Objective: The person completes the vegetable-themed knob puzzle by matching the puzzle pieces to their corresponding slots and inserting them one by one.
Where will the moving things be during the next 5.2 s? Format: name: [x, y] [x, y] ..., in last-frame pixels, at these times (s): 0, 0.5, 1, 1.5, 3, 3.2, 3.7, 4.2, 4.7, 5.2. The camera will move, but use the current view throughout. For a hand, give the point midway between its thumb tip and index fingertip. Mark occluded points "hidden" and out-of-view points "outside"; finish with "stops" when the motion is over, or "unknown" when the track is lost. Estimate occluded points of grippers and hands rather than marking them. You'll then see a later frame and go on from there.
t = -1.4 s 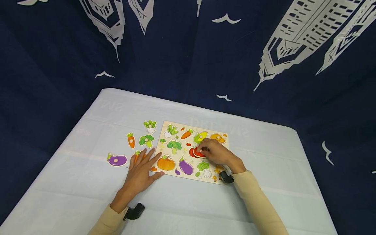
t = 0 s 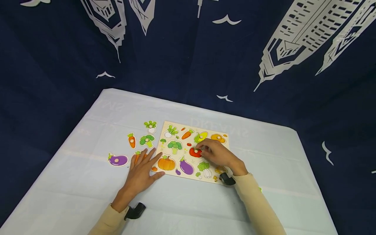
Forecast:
green and white cabbage puzzle piece: [260, 191] [260, 191] [260, 191] [260, 191] [255, 192] [255, 192] [254, 192] [251, 186] [241, 177] [227, 171]
right hand: [202, 151] [217, 158] [234, 167] [250, 175] [259, 194] [259, 195] [258, 197] [255, 191] [247, 181] [232, 174]

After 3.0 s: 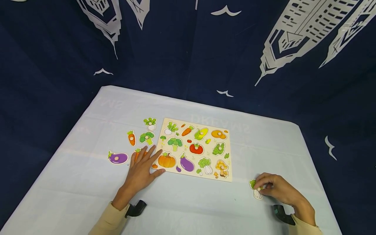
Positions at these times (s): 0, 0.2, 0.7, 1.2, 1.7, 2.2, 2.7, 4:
green and white cabbage puzzle piece: [256, 189] [256, 189] [255, 188] [252, 183] [242, 174] [228, 168] [213, 165] [207, 166]
right hand: [260, 191] [260, 192] [259, 193] [257, 188] [248, 178] [233, 171] [219, 168] [213, 160]

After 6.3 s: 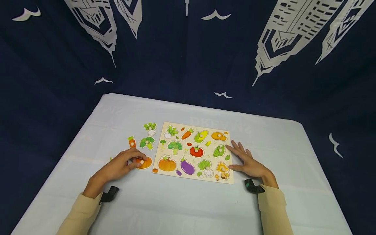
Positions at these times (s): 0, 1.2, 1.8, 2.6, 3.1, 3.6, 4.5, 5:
orange pumpkin puzzle piece: [143, 163] [143, 162] [148, 161] [166, 165] stops
left hand: [148, 163] [147, 164] [152, 162] [169, 165] [171, 166] [171, 166] [170, 163] [158, 154]

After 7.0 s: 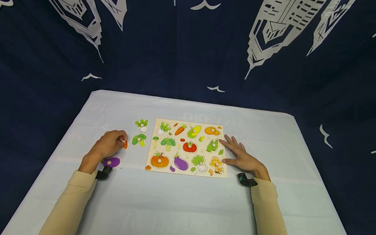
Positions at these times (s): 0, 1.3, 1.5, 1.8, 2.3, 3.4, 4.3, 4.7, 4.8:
orange carrot puzzle piece: [125, 143] [142, 135] [148, 136] [156, 136] [169, 135] [180, 130] stops
left hand: [129, 143] [149, 134] [155, 134] [163, 134] [176, 136] [184, 132] stops

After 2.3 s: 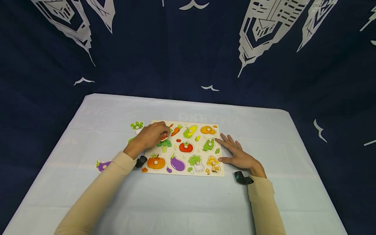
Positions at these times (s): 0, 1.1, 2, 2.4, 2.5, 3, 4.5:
orange carrot puzzle piece: [164, 136] [176, 130] stops
left hand: [171, 136] [179, 132] [178, 133] [180, 132] [180, 132] [174, 129] [143, 128]

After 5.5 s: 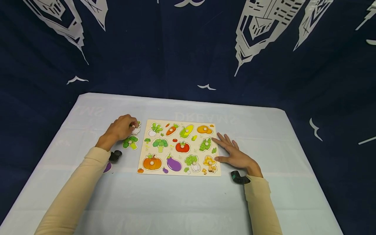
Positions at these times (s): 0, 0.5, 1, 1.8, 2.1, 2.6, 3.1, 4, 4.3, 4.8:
white radish puzzle piece with green leaves: [136, 128] [140, 127] [149, 128] [155, 130] stops
left hand: [139, 128] [144, 127] [153, 128] [160, 132] [159, 132] [160, 130] [156, 125] [136, 139] [135, 142] [135, 143]

